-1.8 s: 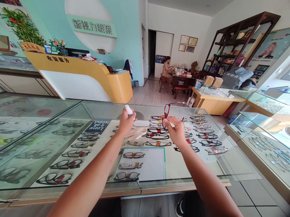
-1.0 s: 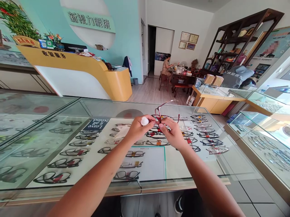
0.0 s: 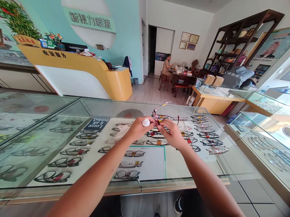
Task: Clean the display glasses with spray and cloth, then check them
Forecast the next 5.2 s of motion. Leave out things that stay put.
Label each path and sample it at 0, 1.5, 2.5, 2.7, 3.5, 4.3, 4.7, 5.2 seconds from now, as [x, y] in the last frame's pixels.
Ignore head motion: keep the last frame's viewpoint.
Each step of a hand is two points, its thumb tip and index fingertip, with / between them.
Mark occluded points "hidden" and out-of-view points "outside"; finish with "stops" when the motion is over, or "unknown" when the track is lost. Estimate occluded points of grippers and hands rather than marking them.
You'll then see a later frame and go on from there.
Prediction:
dark red framed glasses: [158, 119] [158, 119] [164, 117] [164, 117] [166, 117] stops
small white spray bottle: [146, 123] [147, 123] [153, 126] [153, 125] [124, 112] [125, 113] stops
beige cleaning cloth: [121, 132] [121, 132] [121, 132] [121, 132] [121, 132] [121, 132] [121, 132] [138, 136]
left hand: [156, 125]/[155, 126] [147, 113]/[149, 124] [158, 122]/[152, 130] [157, 120]/[152, 128] [128, 113]/[126, 113] [128, 112]/[128, 107] [144, 132]/[144, 129] [143, 130]/[142, 129]
right hand: [158, 125]/[160, 132] [159, 124]/[155, 130] [167, 118]/[161, 121] stops

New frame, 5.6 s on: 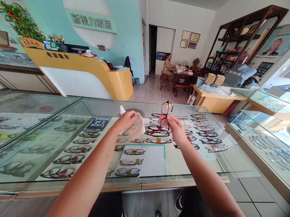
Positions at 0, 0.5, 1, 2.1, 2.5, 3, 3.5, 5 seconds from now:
dark red framed glasses: [165, 116] [164, 116] [159, 120] [157, 121] [156, 123] [156, 125] [158, 124] [158, 124]
beige cleaning cloth: [136, 127] [142, 116] [156, 111] [154, 114] [160, 112] hidden hidden hidden
left hand: [139, 115]/[137, 118] [137, 107]/[133, 108] [149, 112]/[146, 114] [157, 117]/[155, 118] [157, 118]/[155, 121] [154, 115]/[153, 121] [155, 121]/[156, 118] [153, 117]/[153, 118]
right hand: [167, 116]/[161, 120] [165, 117]/[159, 123] [160, 119]/[155, 126] [157, 123]/[153, 131] [156, 124]/[151, 131] [155, 125]/[151, 135] [159, 123]/[154, 132] [160, 123]/[157, 132]

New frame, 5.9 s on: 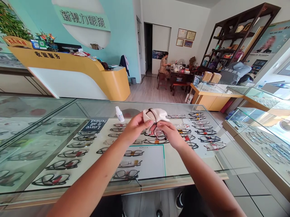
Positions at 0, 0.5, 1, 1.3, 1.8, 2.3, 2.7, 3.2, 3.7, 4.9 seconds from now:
dark red framed glasses: [155, 124] [155, 125] [165, 116] [162, 117] [159, 118] [160, 118] stops
beige cleaning cloth: [155, 118] [153, 122] [154, 133] [155, 136] [152, 136] [154, 136] [156, 131] [156, 136] [159, 132] [158, 135]
left hand: [154, 121]/[153, 119] [148, 112]/[148, 121] [154, 119]/[157, 123] [157, 121]/[162, 121] [160, 124]/[157, 129] [165, 132]/[162, 125] [162, 125]/[163, 122] [159, 125]/[162, 125] [163, 128]/[163, 122] [161, 128]/[162, 122]
right hand: [156, 123]/[153, 133] [154, 124]/[151, 135] [168, 116]/[160, 121] [165, 117]/[156, 122] [160, 121]/[151, 123] [162, 119]/[155, 122] [162, 119]/[156, 120] [164, 117]/[158, 117] [163, 118]/[159, 119] [162, 118]/[157, 119]

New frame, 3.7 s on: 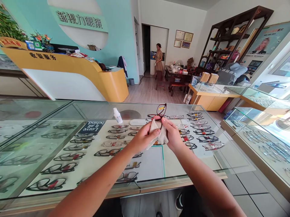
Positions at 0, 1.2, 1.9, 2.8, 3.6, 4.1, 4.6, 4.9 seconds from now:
dark red framed glasses: [160, 118] [160, 118] [159, 119] [156, 119] [158, 120] [161, 119] [160, 119] [169, 113]
beige cleaning cloth: [158, 133] [156, 136] [153, 135] [151, 137] [152, 137] [159, 136] [156, 137] [153, 128]
left hand: [162, 129]/[162, 123] [159, 129]/[161, 123] [157, 124]/[158, 126] [151, 120]/[150, 131] [155, 123]/[153, 132] [160, 130]/[163, 126] [152, 121]/[156, 128] [148, 115]/[156, 119]
right hand: [162, 119]/[157, 120] [161, 119]/[155, 120] [158, 121]/[152, 125] [162, 122]/[160, 125] [166, 127]/[168, 130] [163, 120]/[163, 124] [159, 122]/[159, 123] [171, 114]/[169, 116]

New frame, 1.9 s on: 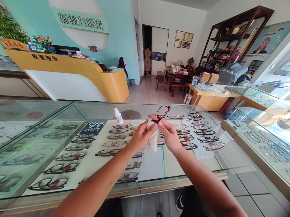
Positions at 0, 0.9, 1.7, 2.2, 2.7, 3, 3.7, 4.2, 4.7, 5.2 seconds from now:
dark red framed glasses: [160, 119] [156, 119] [158, 120] [161, 119] [160, 119] [169, 113] [170, 115] [159, 120] [170, 115] [170, 113]
beige cleaning cloth: [154, 135] [151, 137] [153, 137] [159, 137] [157, 137] [154, 128] [162, 125] [148, 114] [144, 120] [134, 126]
left hand: [158, 125]/[158, 126] [152, 120]/[150, 131] [155, 123]/[154, 132] [161, 130]/[163, 126] [153, 121]/[157, 129] [149, 115]/[156, 119] [167, 134]/[170, 135] [145, 118]/[151, 120] [135, 111]/[138, 118] [130, 109]/[129, 108]
right hand: [159, 121]/[152, 125] [162, 123]/[160, 125] [166, 127]/[168, 130] [163, 120]/[163, 124] [160, 122]/[159, 124] [172, 114]/[170, 116] [169, 117]/[168, 121] [158, 124]/[159, 128] [170, 117]/[169, 120] [173, 114]/[170, 117]

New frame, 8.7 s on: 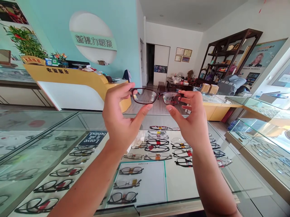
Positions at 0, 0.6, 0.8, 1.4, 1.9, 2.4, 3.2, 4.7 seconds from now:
left hand: [152, 108]/[133, 84] [152, 108]/[132, 84] [152, 108]/[133, 84] [153, 109]/[133, 84] [156, 108]/[137, 89] [156, 108]/[137, 90] [152, 105]/[136, 85] [155, 107]/[135, 87]

